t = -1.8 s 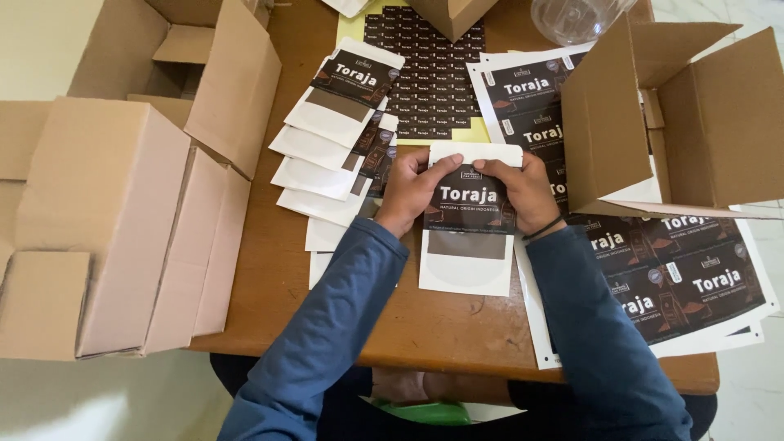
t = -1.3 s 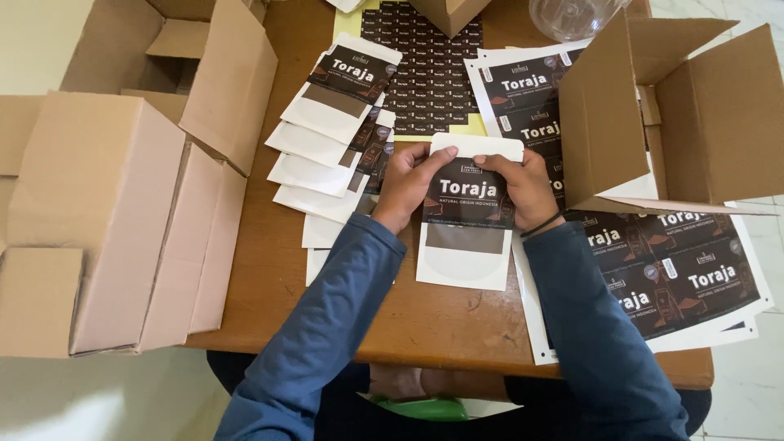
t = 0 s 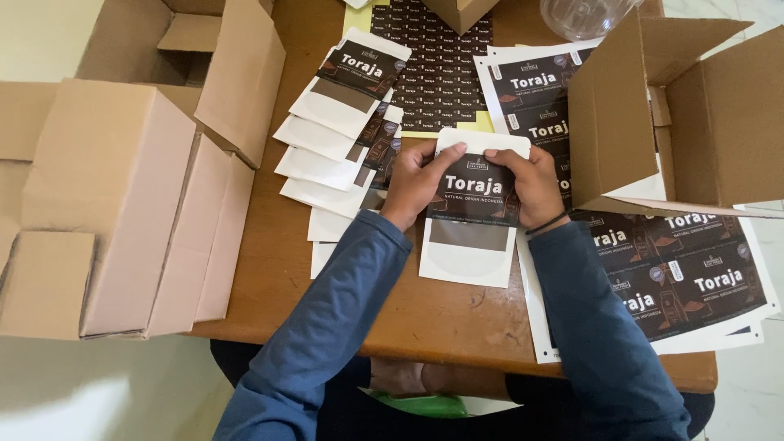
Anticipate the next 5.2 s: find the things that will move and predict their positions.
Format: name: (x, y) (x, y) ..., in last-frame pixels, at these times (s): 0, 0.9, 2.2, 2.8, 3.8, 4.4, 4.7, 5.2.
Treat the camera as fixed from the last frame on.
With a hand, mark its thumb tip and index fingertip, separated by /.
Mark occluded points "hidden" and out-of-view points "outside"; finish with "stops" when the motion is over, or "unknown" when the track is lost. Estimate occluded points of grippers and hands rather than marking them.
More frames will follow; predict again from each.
white pouch with a dark Toraja label: (473, 207) (474, 203) (466, 214) (461, 213) (461, 211) (462, 216) (462, 210) (460, 198)
left hand: (472, 146)/(468, 154) (455, 141)/(449, 151) (478, 150)/(465, 162) (479, 159)/(468, 156) (470, 155)/(459, 142) (476, 154)/(466, 161) (471, 151)/(457, 160) (450, 140)/(446, 149)
right hand: (483, 145)/(488, 150) (485, 143)/(489, 147) (466, 155)/(474, 155) (475, 154)/(480, 155) (475, 150)/(478, 146) (472, 158)/(478, 156) (476, 148)/(481, 154) (490, 139)/(490, 143)

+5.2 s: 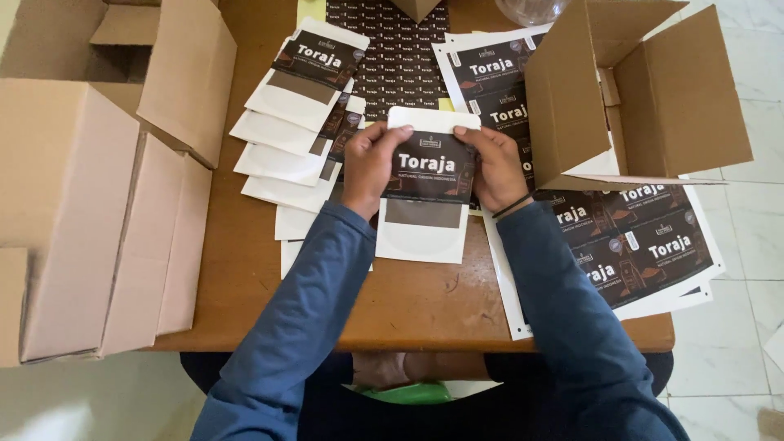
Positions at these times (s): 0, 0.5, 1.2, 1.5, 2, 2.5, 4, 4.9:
left hand: (412, 127)/(409, 136) (391, 116)/(401, 126) (388, 113)/(394, 122) (393, 119)/(398, 129) (328, 84)/(284, 64) (370, 89)/(371, 88) (416, 114)/(407, 118) (426, 115)/(414, 147)
right hand: (452, 124)/(453, 129) (467, 126)/(464, 130) (466, 123)/(465, 133) (471, 129)/(469, 134) (475, 129)/(470, 130) (453, 118)/(451, 117) (423, 118)/(430, 105) (432, 126)/(435, 132)

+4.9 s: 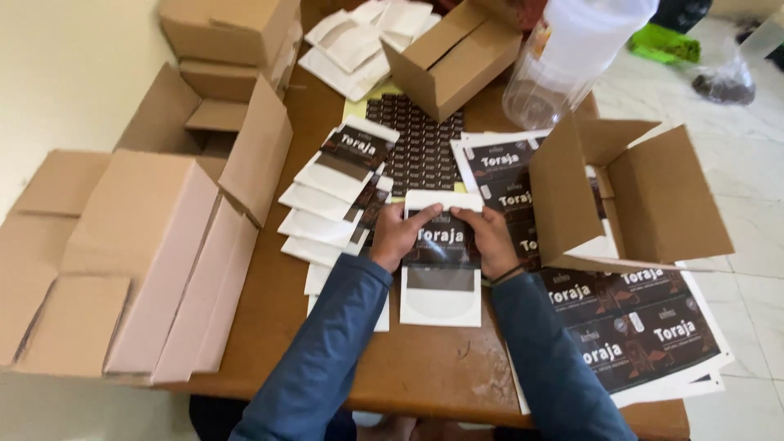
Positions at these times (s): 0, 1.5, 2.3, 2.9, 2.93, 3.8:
left hand: (447, 197)/(435, 221) (437, 194)/(437, 205) (440, 197)/(427, 203) (416, 184)/(416, 199) (423, 185)/(423, 200) (436, 193)/(430, 207)
right hand: (450, 206)/(452, 211) (449, 204)/(454, 204) (461, 203)/(463, 206) (465, 202)/(466, 199) (465, 202)/(466, 199) (466, 202)/(471, 208)

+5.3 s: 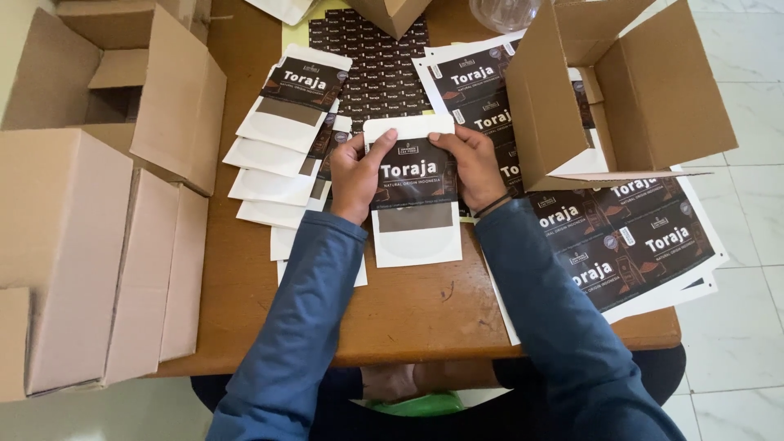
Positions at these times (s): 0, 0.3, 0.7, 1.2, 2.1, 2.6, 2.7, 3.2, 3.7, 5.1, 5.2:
left hand: (399, 131)/(393, 141) (408, 135)/(403, 140) (417, 143)/(410, 153) (421, 141)/(411, 153) (418, 143)/(412, 155) (417, 143)/(411, 155) (417, 143)/(411, 156) (416, 139)/(410, 156) (400, 134)/(404, 163) (408, 128)/(402, 157) (403, 133)/(396, 160)
right hand: (424, 132)/(426, 130) (419, 136)/(424, 142) (415, 137)/(420, 144) (415, 140)/(420, 145) (412, 142)/(418, 144) (413, 142)/(419, 145) (412, 142)/(418, 144) (410, 145)/(418, 147) (409, 142)/(416, 145) (416, 142)/(421, 145) (417, 141)/(422, 141)

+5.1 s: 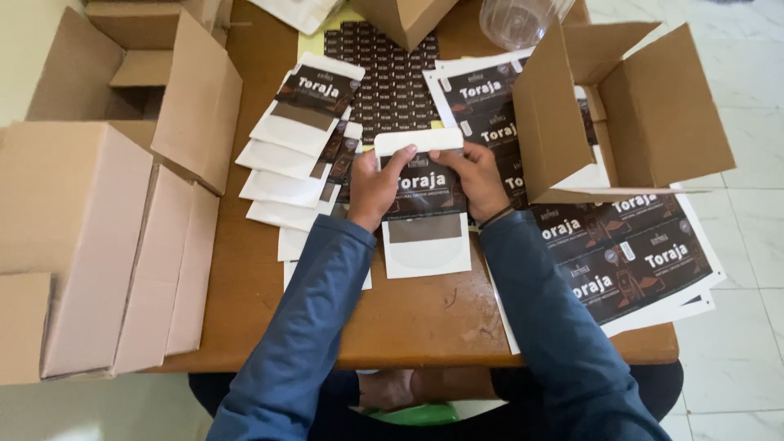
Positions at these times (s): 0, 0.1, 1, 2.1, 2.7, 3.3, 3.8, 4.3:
left hand: (420, 137)/(412, 165) (414, 141)/(405, 167) (396, 136)/(397, 152) (424, 149)/(417, 162) (426, 151)/(418, 162) (427, 151)/(416, 164) (425, 149)/(416, 154) (416, 146)/(409, 149)
right hand: (426, 151)/(431, 154) (426, 150)/(431, 150) (436, 143)/(438, 145) (428, 145)/(431, 150) (423, 149)/(428, 151) (430, 153)/(435, 155) (436, 152)/(439, 147) (443, 147)/(445, 146)

